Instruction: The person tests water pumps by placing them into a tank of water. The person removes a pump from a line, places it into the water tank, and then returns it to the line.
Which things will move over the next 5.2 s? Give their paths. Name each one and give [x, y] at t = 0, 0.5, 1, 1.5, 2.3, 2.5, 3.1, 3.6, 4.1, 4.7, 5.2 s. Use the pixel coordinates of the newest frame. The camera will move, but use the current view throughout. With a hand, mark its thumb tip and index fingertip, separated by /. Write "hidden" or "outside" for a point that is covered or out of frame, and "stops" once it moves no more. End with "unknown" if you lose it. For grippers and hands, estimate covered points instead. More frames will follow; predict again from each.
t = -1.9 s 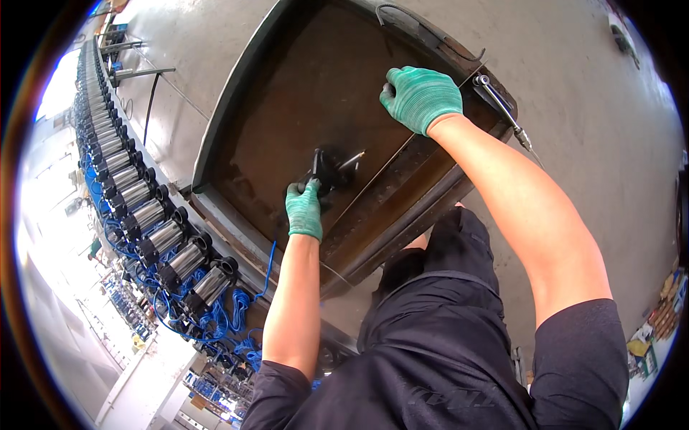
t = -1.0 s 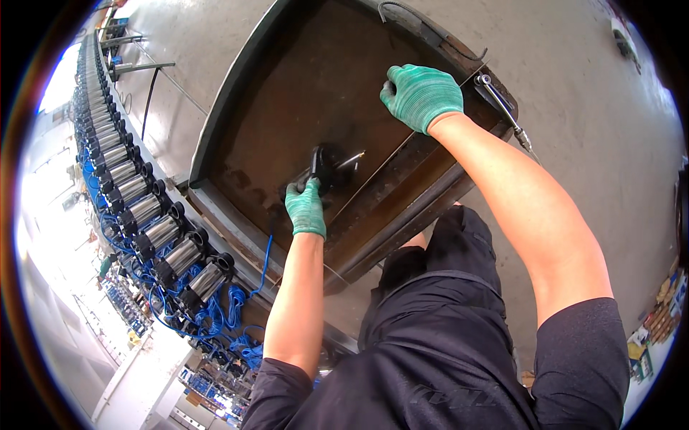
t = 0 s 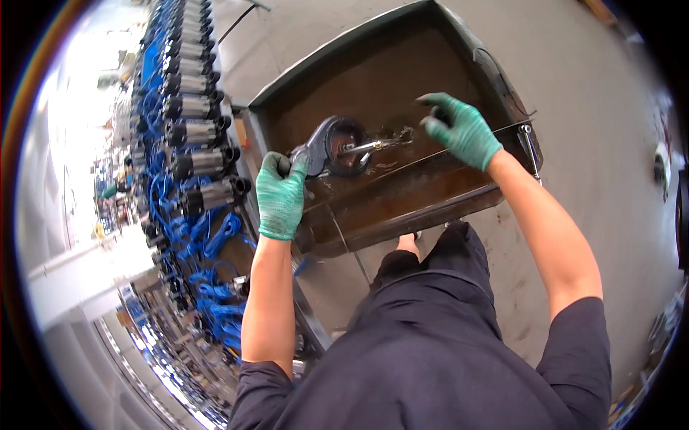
steel and black water pump with blue cable: [323, 150] [330, 207] [371, 212] [382, 209] [397, 203] [396, 203] hidden hidden [400, 203] [398, 203] [389, 208]
metal T-handle socket wrench: hidden [255, 297] [255, 297] [292, 259] [285, 266] [287, 264] [300, 255] [306, 250] [312, 246] [295, 236] [290, 233]
metal air fitting tube with valve: [375, 144] [383, 196] [434, 200] hidden hidden hidden hidden hidden hidden hidden [433, 204]
left hand: [304, 157]/[291, 170] [343, 207]/[323, 224] [416, 217]/[400, 217] [295, 228]/[295, 226] [318, 243]/[312, 233] [318, 246]/[314, 234] [313, 228]/[322, 229] [314, 233]/[321, 231] [311, 232]/[319, 235] [286, 228]/[296, 241] [345, 243]/[329, 222]
right hand: [424, 125]/[419, 103] [405, 197]/[401, 189] [444, 203]/[439, 193] [412, 196]/[403, 180] [399, 197]/[394, 194] [399, 196]/[393, 193] unknown

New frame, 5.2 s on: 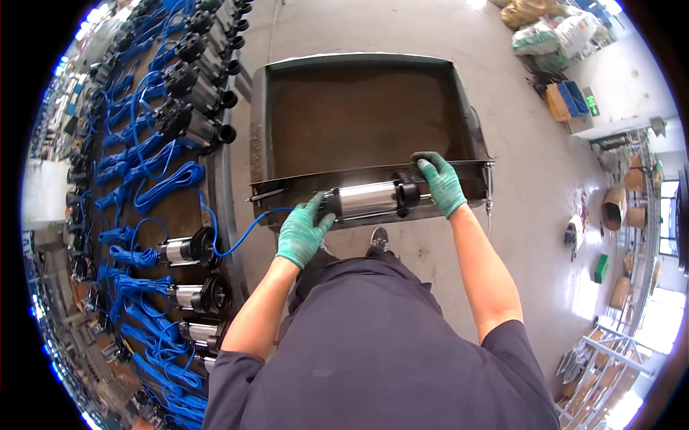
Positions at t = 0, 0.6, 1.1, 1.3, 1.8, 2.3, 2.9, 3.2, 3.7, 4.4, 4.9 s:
steel and black water pump with blue cable: [368, 200] [370, 198] [367, 198] [368, 196] [366, 197] [365, 199] [361, 196] [359, 197] [356, 198] [365, 199] [404, 191]
metal air fitting tube with valve: [425, 197] [427, 198] [425, 195] [424, 195] [424, 194] [424, 196] [422, 194] [419, 194] [480, 177] hidden hidden
left hand: [329, 217]/[319, 193] [340, 222]/[322, 196] [339, 221]/[323, 203] [339, 221]/[323, 200] [340, 221]/[322, 199] [340, 223]/[322, 196] [336, 223]/[316, 194] [333, 224]/[314, 195] [267, 214]/[250, 197] [263, 204]/[258, 206] [313, 186]/[312, 179]
right hand: [417, 167]/[414, 162] [425, 204]/[432, 194] [427, 189]/[428, 201] [429, 201]/[432, 196] [427, 192]/[425, 197] [430, 203]/[416, 189] [426, 186]/[418, 182] [423, 194]/[414, 182] [482, 183]/[488, 178] [406, 185]/[409, 176] [423, 195]/[425, 184]

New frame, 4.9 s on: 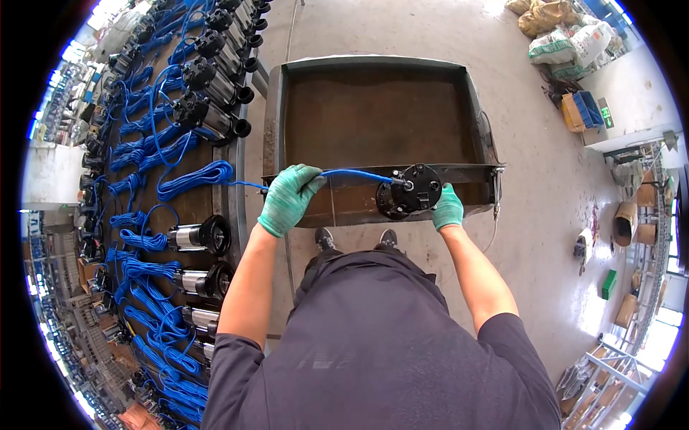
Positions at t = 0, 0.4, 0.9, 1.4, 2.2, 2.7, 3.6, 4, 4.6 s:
steel and black water pump with blue cable: [411, 191] [411, 191] [400, 189] [339, 198] [409, 191] [363, 191] [225, 181] [203, 190] [194, 195]
left hand: [321, 181]/[320, 173] [321, 182]/[319, 175] [283, 185]/[281, 181] [233, 204]/[229, 205] [304, 176]/[300, 169] [225, 183]/[225, 168] [131, 199]/[126, 182] [159, 218]/[156, 197] [182, 210]/[178, 199]
right hand: [431, 197]/[433, 187] [430, 199]/[432, 186] [432, 192]/[433, 181] [373, 186]/[369, 172] [428, 196]/[429, 186] [413, 195]/[403, 178] [236, 174]/[244, 162] [201, 181]/[215, 177] [241, 189]/[244, 186]

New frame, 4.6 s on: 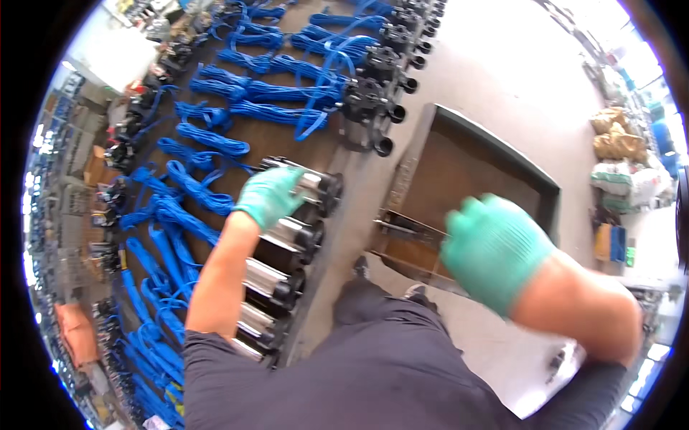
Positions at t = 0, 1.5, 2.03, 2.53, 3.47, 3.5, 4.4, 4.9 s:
metal water tank cart: [474, 199] [474, 199] [473, 212] [462, 213] [477, 175] [478, 172] [484, 129] [486, 118]
left hand: [293, 198]/[291, 182] [310, 200]/[316, 183] [435, 218]/[430, 205] [425, 202]/[411, 207] [437, 146]/[423, 149] [439, 142]/[425, 146] [455, 96]/[441, 97] [458, 94]/[447, 97]
right hand: [470, 265]/[467, 260] [399, 344]/[398, 335] [521, 261]/[521, 257] [529, 252]/[526, 255] [540, 200]/[537, 210] [541, 197]/[538, 207] [547, 149]/[545, 157] [546, 148]/[544, 157]

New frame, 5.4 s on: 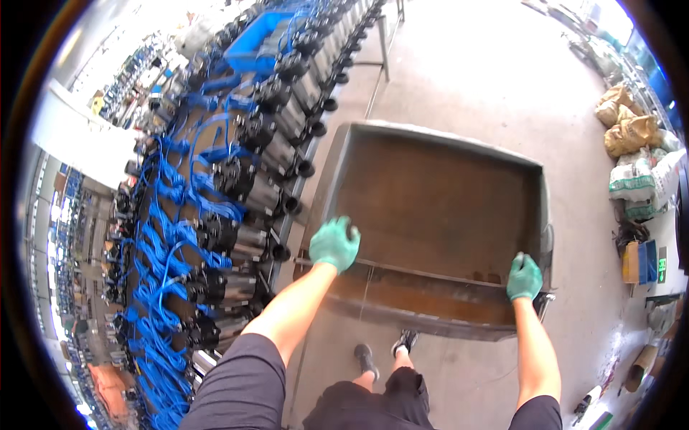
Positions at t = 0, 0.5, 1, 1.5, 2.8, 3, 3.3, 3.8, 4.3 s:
steel and black water pump with blue cable: [215, 328] [215, 328] [215, 328] [218, 331] [394, 345] [415, 325] [423, 301] [411, 293] [402, 286]
left hand: [353, 229]/[345, 222] [351, 228]/[345, 222] [346, 223]/[340, 216] [185, 346]/[191, 347] [307, 381]/[331, 389] [354, 343]/[357, 344] [345, 269]/[356, 278] [350, 287]/[347, 281] [371, 304]/[352, 281]
right hand: [520, 253]/[521, 263] [515, 255]/[515, 265] [514, 260]/[513, 259] [477, 357]/[480, 357] [410, 335]/[408, 315] [464, 330]/[461, 315] [470, 314]/[475, 303] [442, 299]/[456, 287] [510, 348]/[525, 347]

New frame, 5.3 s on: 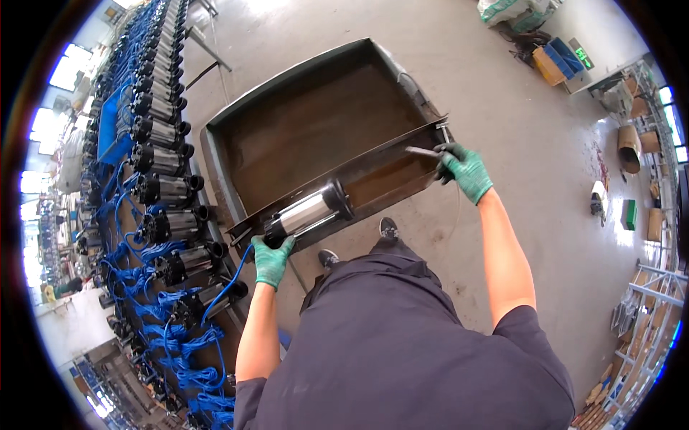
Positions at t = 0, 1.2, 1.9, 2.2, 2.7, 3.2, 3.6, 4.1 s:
steel and black water pump with blue cable: [306, 212] [308, 213] [309, 211] [311, 210] [309, 216] [321, 206] stops
metal air fitting tube with valve: [426, 153] [364, 192] [362, 193] [364, 191] [361, 193] [375, 185] stops
left hand: [291, 240]/[270, 236] [294, 240]/[272, 235] [295, 239]/[273, 234] [296, 237]/[273, 233] [303, 234]/[277, 230] [307, 232]/[279, 228] [308, 234]/[283, 227] [307, 231]/[287, 227]
right hand: [441, 155]/[434, 152] [366, 182]/[368, 189] [366, 181]/[369, 194] [363, 173]/[367, 192] [373, 186]/[373, 181] [376, 187]/[375, 187] [378, 183]/[370, 179] [376, 177]/[371, 181]

